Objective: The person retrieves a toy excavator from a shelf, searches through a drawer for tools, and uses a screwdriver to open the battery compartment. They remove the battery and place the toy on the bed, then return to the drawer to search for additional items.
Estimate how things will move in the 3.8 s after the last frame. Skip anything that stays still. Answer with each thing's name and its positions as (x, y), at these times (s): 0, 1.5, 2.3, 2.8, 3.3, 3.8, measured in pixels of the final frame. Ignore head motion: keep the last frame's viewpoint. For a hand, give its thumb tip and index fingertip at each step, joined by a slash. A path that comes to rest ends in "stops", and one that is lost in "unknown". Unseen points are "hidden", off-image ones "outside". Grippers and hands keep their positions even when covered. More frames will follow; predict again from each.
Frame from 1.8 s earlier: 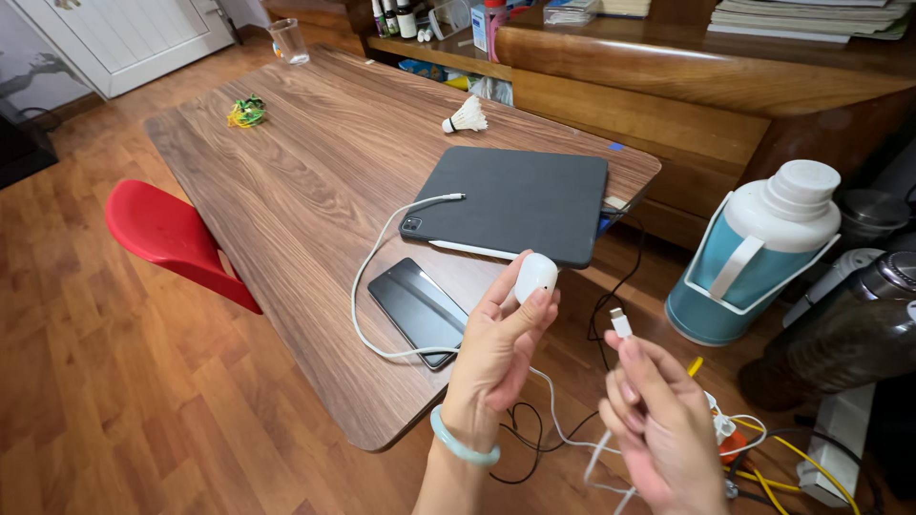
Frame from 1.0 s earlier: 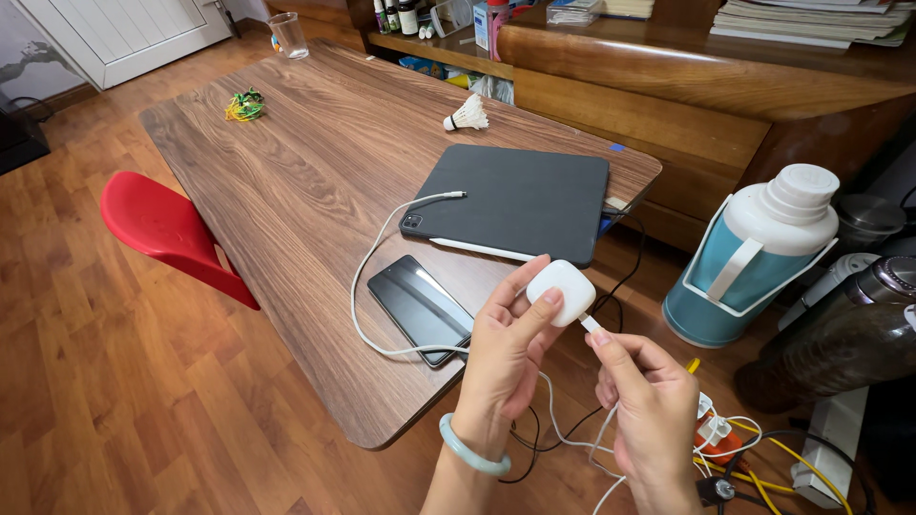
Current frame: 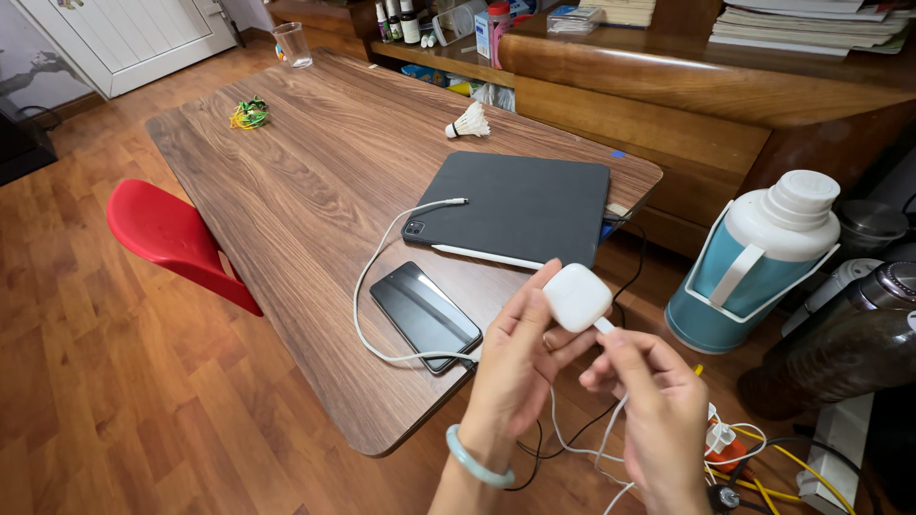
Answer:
white earbuds case: (577, 298) (556, 299) (495, 297) (477, 273) stops
thin white charging cable: (605, 328) (566, 345) (514, 313) stops
thick light grey cable: (356, 302) (356, 302) (361, 332) (368, 340) (521, 421) (532, 410)
left hand: (536, 296)/(556, 266) (528, 297)/(533, 274) (396, 343)/(369, 334) (374, 343)/(365, 334) (535, 465)/(536, 457) (516, 480)/(508, 470)
right hand: (620, 341)/(604, 335) (590, 343)/(564, 336) (520, 320)/(523, 328) (579, 288)/(574, 290) (589, 396)/(559, 323) (535, 471)/(523, 456)

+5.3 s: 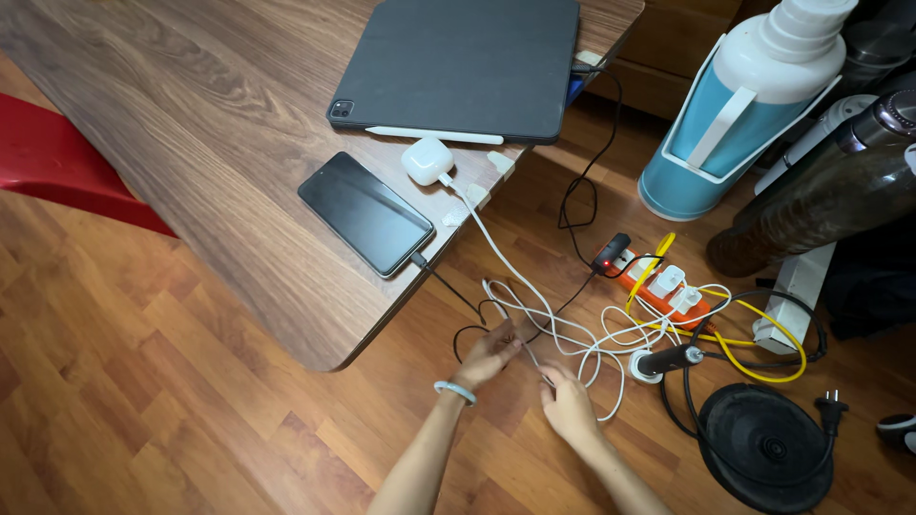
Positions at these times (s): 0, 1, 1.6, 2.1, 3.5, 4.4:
left hand: (520, 342)/(511, 319) (543, 333)/(438, 230) outside unknown
right hand: (544, 382)/(541, 366) (518, 227)/(475, 224) unknown

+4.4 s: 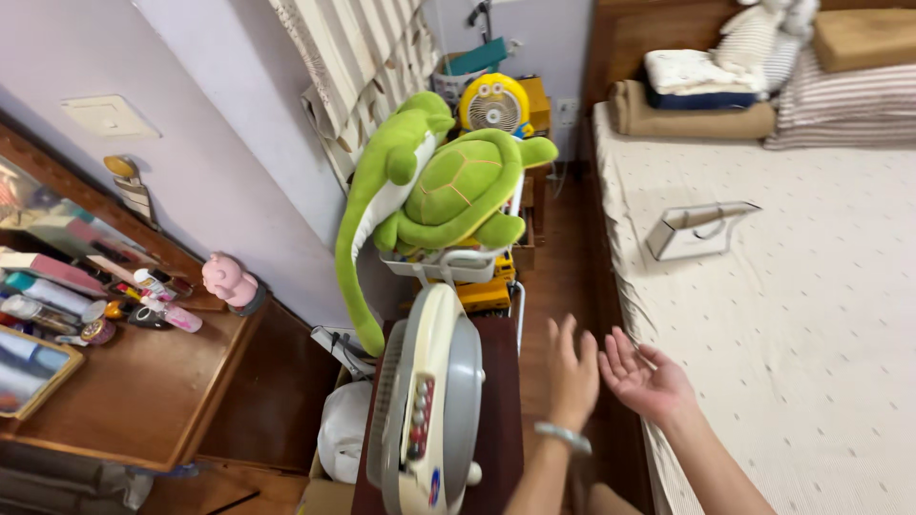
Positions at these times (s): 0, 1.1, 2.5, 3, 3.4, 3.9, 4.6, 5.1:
white paper gift bag with black trim: (694, 232) (673, 189) (504, 211) (487, 143) (482, 127) (482, 127) hidden hidden
small light wooden drawer: (524, 243) (524, 243) (524, 243) (508, 232) (500, 232) (498, 245) hidden hidden
left hand: (584, 333)/(565, 313) (636, 184)/(635, 190) (473, 192)/(473, 198) (488, 185)/(489, 185) (485, 178)/(491, 169) (475, 175)/(482, 161) stops
right hand: (641, 346)/(620, 331) (700, 209)/(701, 235) (502, 240)/(500, 240) (532, 232)/(528, 242) (507, 227)/(507, 227) (515, 250)/(510, 260) (512, 235)/(513, 235) (516, 225)/(513, 225)

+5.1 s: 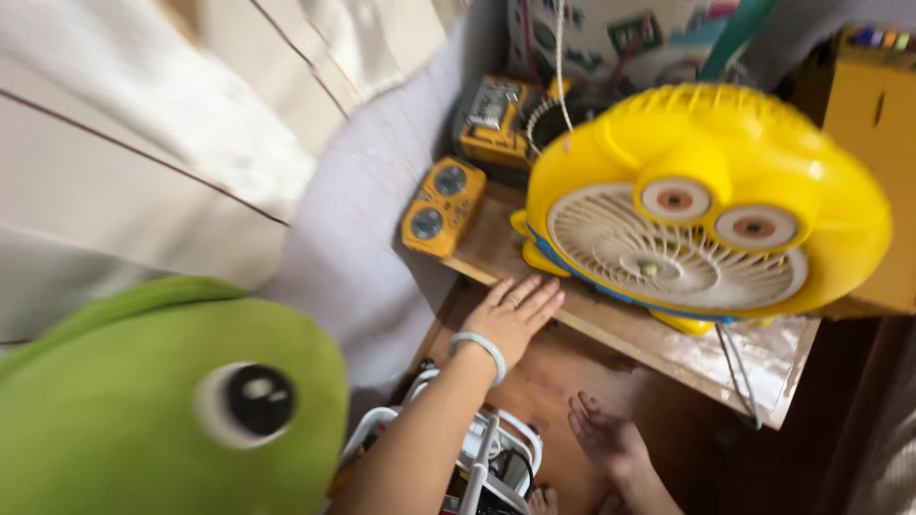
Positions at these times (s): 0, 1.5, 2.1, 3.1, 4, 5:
yellow and black toy excavator: (499, 123) (524, 125) outside hidden hidden hidden
white beaded blind cord: (558, 79) (558, 79) (558, 79) (558, 79) outside hidden
left hand: (525, 323)/(560, 291) (472, 178)/(522, 97) (436, 110)/outside (475, 202)/outside outside unknown
right hand: (596, 414)/(589, 399) (613, 359)/(617, 350) (618, 388)/(586, 399) outside unknown

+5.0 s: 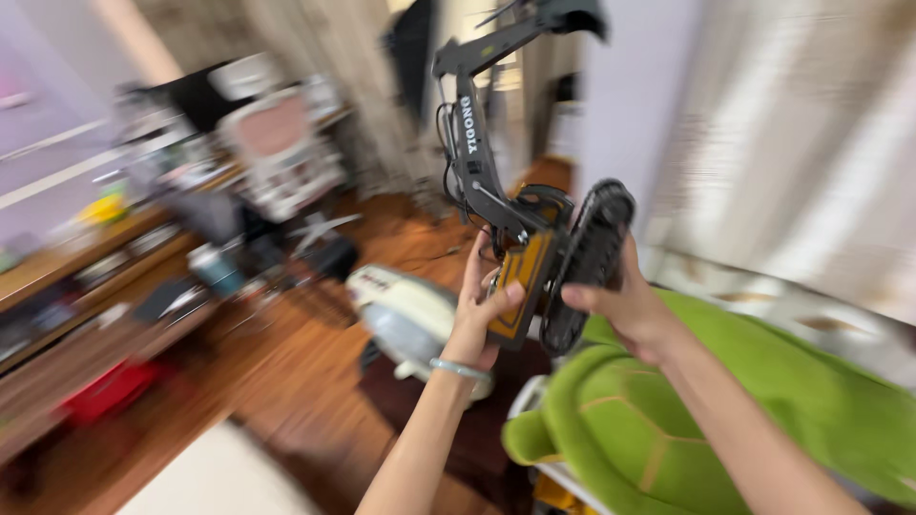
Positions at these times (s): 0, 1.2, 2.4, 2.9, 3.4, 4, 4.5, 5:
yellow and black toy excavator: (547, 265) (167, 304) (126, 243) (121, 210) (101, 185) (204, 157) (272, 125) (321, 125)
left hand: (518, 288)/(486, 229) (115, 318)/(178, 306) (100, 265)/(139, 250) (101, 230)/(140, 217) (95, 205)/(121, 189) (184, 165)/(205, 155) (257, 130)/(274, 128) (312, 123)/(321, 126)
right hand: (567, 296)/(601, 220) (193, 307)/(170, 227) (139, 242)/(86, 207) (125, 211)/(87, 174) (93, 188)/(68, 154) (208, 163)/(226, 161) (262, 137)/(283, 132) (303, 137)/(326, 136)

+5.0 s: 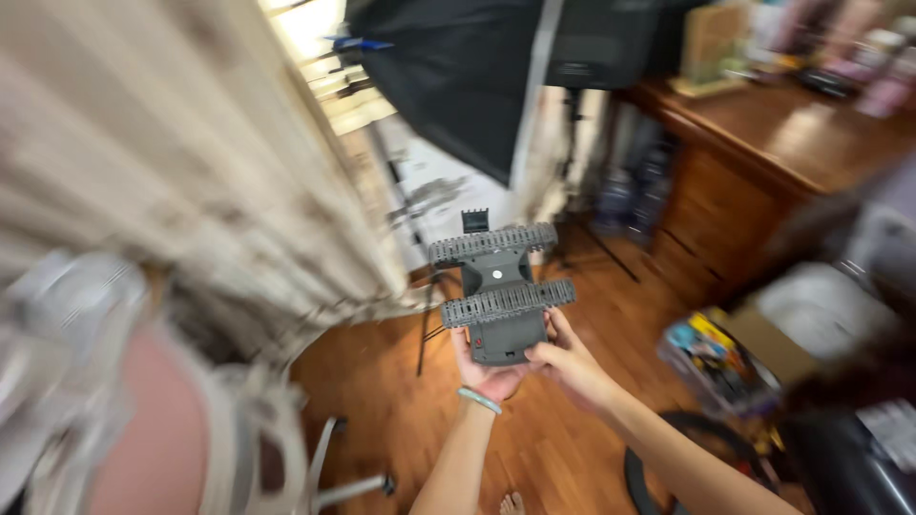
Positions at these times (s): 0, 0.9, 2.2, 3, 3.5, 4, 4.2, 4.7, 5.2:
yellow and black toy excavator: (501, 296) (638, 220) (605, 225) (598, 229) (600, 230) (600, 229) (601, 231) (604, 230) (596, 227)
white plastic packet with red and blue print: hidden hidden (734, 229) (736, 223) (770, 230) (721, 185) (722, 164) stops
roll of white tape: hidden hidden (677, 193) (677, 193) (677, 193) (677, 193) (677, 193) (690, 211) (689, 195)
left hand: (454, 317)/(514, 297) (602, 216)/(643, 218) (588, 223)/(601, 225) (583, 227)/(594, 230) stops
right hand: (533, 352)/(533, 302) (672, 239)/(663, 251) (638, 246)/(645, 246) (734, 222)/(765, 220) (774, 240)/(781, 248) (707, 212)/(748, 192) (692, 194)/(708, 183) (706, 211)/(710, 210) (704, 196)/(709, 192)

